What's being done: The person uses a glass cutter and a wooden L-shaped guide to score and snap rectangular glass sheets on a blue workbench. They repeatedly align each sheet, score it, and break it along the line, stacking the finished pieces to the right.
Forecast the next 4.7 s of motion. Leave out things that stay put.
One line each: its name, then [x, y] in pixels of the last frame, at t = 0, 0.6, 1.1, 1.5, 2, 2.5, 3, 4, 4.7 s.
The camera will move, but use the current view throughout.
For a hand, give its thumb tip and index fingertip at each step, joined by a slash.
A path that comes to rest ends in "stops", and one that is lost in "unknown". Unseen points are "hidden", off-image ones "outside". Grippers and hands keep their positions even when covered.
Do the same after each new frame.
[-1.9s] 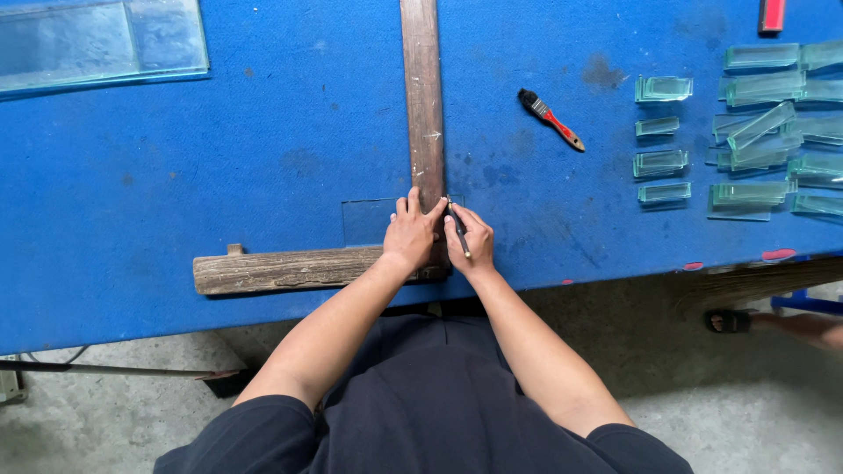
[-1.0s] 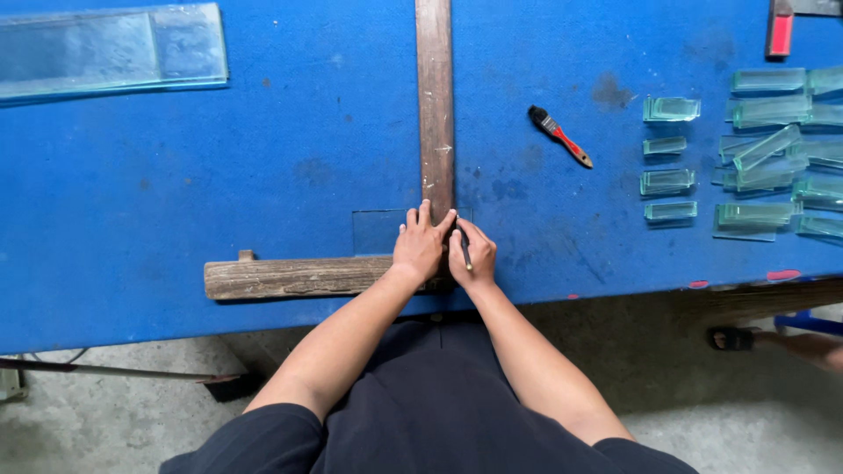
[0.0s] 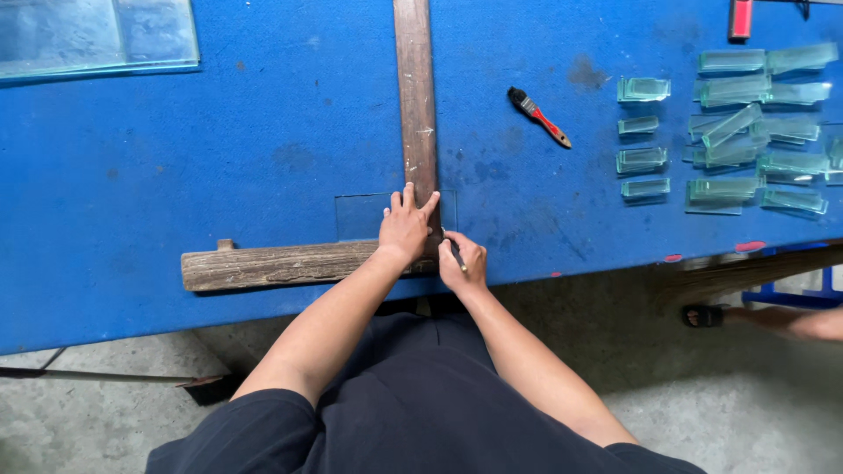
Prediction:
wooden L-shaped guide: [420, 166] [419, 170] [274, 168] [255, 169] stops
pen-style glass cutter: [454, 252] [546, 212] [562, 197] stops
red-handled brush: [540, 117] [540, 117] [542, 115] [509, 177] [466, 239] stops
narrow glass strip: hidden hidden hidden hidden hidden hidden hidden [442, 180] [639, 174]
left hand: [431, 233]/[435, 196] [398, 281]/[414, 231] [232, 259]/[243, 216] [400, 246]/[405, 185] [418, 214]/[406, 172] [424, 220]/[411, 180] [424, 200]/[403, 164] [429, 233]/[404, 168] [422, 226]/[407, 164]
right hand: [447, 241]/[444, 234] [528, 196]/[537, 197] [540, 122]/[560, 112] [509, 164]/[513, 161] [457, 234]/[457, 220] [454, 226]/[452, 211] [468, 186]/[474, 173] [456, 208]/[419, 162] [605, 189]/[674, 150]

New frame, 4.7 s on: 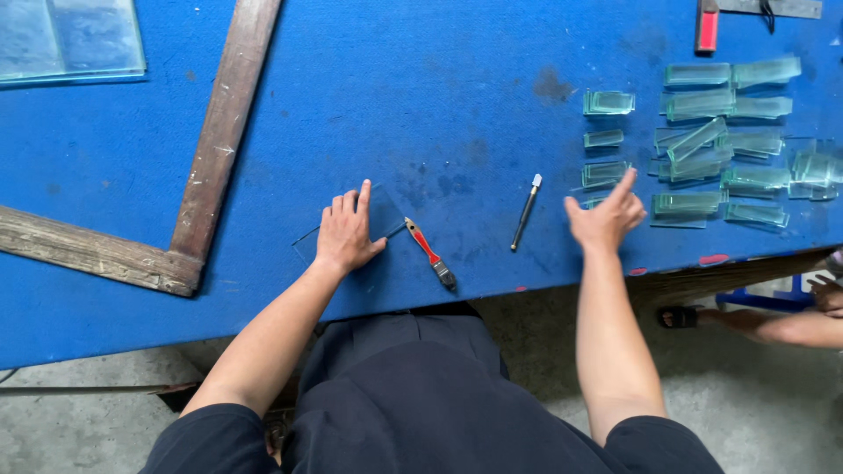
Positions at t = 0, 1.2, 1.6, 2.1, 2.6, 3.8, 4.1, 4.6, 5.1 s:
wooden L-shaped guide: [205, 184] [205, 184] [205, 184] [210, 181] [336, 194] [374, 191] stops
red-handled brush: [429, 253] [429, 253] [461, 238] [569, 220] [569, 220] [569, 220] [569, 220] [569, 220] [576, 213]
left hand: [383, 243]/[365, 182] [374, 259]/[346, 196] [364, 258]/[357, 193] [219, 255]/[141, 216] [360, 272]/[315, 253] [371, 253]/[351, 213] [394, 226]/[345, 185] [403, 229]/[401, 204] [398, 229]/[398, 211]
right hand: [568, 206]/[634, 169] [497, 201]/[505, 190] [463, 249]/[461, 228] [455, 241]/[460, 205] [432, 237]/[444, 198] [414, 273]/[423, 248] [478, 230]/[481, 221] [517, 208]/[524, 200] [573, 213]/[594, 205]

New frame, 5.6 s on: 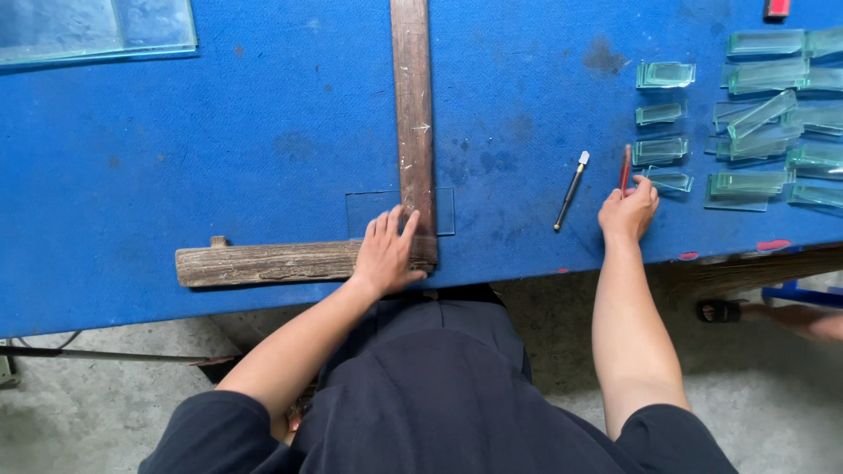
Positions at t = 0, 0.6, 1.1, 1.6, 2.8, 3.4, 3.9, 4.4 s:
pen-style glass cutter: [572, 191] [572, 191] [572, 191] [572, 191] [454, 225] [442, 223] [441, 219] [442, 214]
red-handled brush: [624, 187] [467, 205] [461, 219] [486, 161] stops
left hand: [421, 280]/[415, 213] [408, 276]/[404, 236] [409, 275]/[404, 236] [415, 253]/[398, 238] [426, 239]/[429, 195] [424, 217]/[432, 197] stops
right hand: [617, 194]/[634, 179] [462, 203]/[459, 196] [457, 214]/[456, 230] [524, 182]/[527, 180] [439, 214]/[443, 201] [433, 207]/[435, 198] stops

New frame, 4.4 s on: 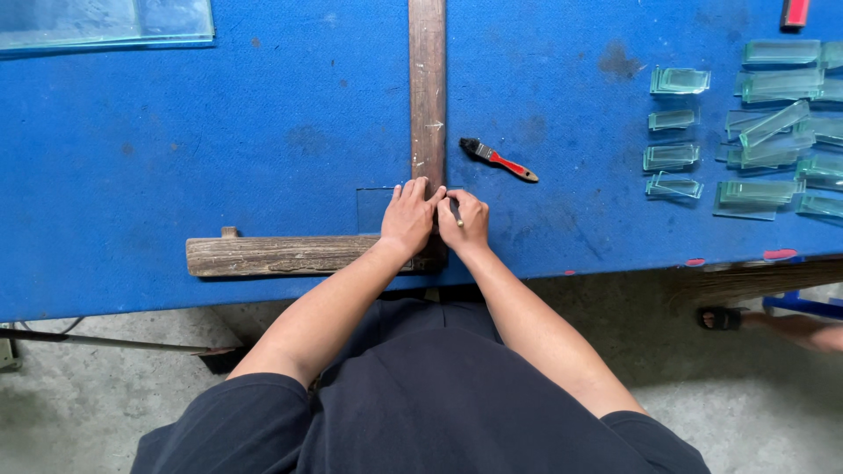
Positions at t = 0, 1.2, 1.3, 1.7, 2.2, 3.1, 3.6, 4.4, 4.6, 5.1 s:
wooden L-shaped guide: [428, 161] [418, 159] [396, 160] [292, 161] stops
pen-style glass cutter: [454, 209] [573, 184] [557, 174] stops
red-handled brush: [498, 159] [498, 159] [498, 159] [490, 165] [475, 238] [460, 241] stops
rectangular glass sheet: [410, 211] [410, 211] [410, 211] [410, 211] [400, 210] [404, 205] [399, 204] [399, 200] [397, 201] [392, 209]
left hand: [429, 207]/[443, 192] [398, 274]/[410, 219] [370, 275]/[383, 220] [313, 252]/[306, 198] [409, 233]/[415, 176] [417, 225]/[413, 173] [422, 193]/[394, 156] [427, 193]/[392, 154] [426, 191]/[391, 153] [419, 230]/[413, 163]
right hand: [446, 198]/[444, 196] [587, 203]/[584, 169] [588, 189]/[591, 162] [484, 156]/[484, 159] [473, 243]/[475, 230] [454, 247]/[462, 228] [470, 173]/[476, 157] [442, 153]/[462, 125] [443, 152]/[461, 124] [457, 218]/[423, 169]

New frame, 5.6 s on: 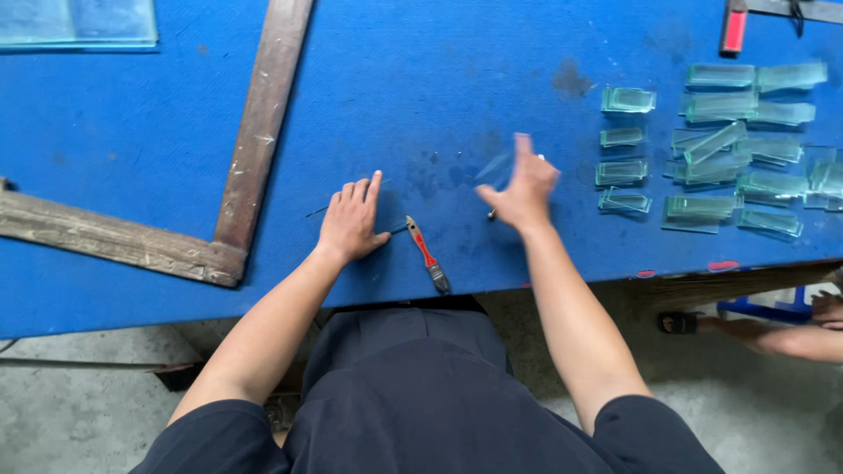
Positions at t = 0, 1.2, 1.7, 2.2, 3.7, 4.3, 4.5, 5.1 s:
wooden L-shaped guide: [248, 171] [248, 171] [248, 171] [286, 176] [387, 171] [378, 168] stops
red-handled brush: [427, 254] [437, 248] [554, 226] stops
narrow glass strip: [495, 166] [627, 199] stops
left hand: [386, 239]/[377, 172] [366, 247]/[357, 183] [287, 258]/[251, 184] [232, 290]/[235, 243] [365, 283]/[359, 243] [358, 281]/[351, 229] [329, 220]/[322, 186] [358, 220]/[342, 183]
right hand: [483, 189]/[523, 133] [436, 261]/[436, 247] [525, 234]/[533, 212] [408, 247]/[396, 192] [448, 256]/[454, 231] [438, 253]/[443, 228] [418, 246]/[422, 219] [489, 195]/[502, 191]

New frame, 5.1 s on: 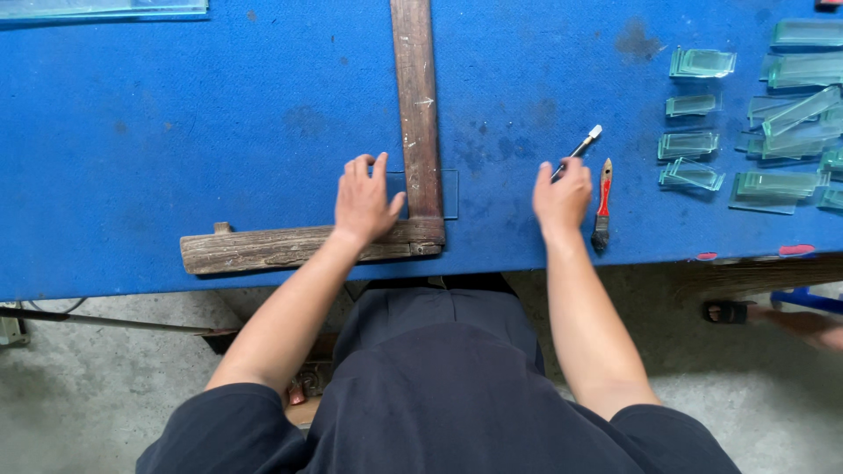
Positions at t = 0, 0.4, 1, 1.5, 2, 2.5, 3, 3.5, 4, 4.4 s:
pen-style glass cutter: [573, 157] [517, 166] [505, 184] [473, 177] [473, 177] [473, 177] [473, 177] [469, 180] [478, 195] [451, 210]
red-handled brush: [603, 205] [603, 205] [603, 205] [606, 201] [463, 200] [466, 195] [543, 150] [577, 143] stops
left hand: [399, 196]/[382, 156] [445, 213]/[408, 164] [445, 216]/[412, 165] [436, 235]/[414, 177] [428, 248]/[415, 180] [430, 247]/[417, 179] [429, 248]/[417, 180] [435, 244]/[416, 181] [432, 220]/[432, 177] [426, 211]/[436, 179]
right hand: [538, 170]/[552, 166] [522, 172]/[514, 150] [498, 180]/[498, 166] [594, 194]/[616, 189] [463, 193]/[459, 197] [464, 196]/[459, 191] [564, 157]/[543, 166] [471, 166]/[466, 163] [464, 183]/[459, 173] [442, 192]/[446, 181]

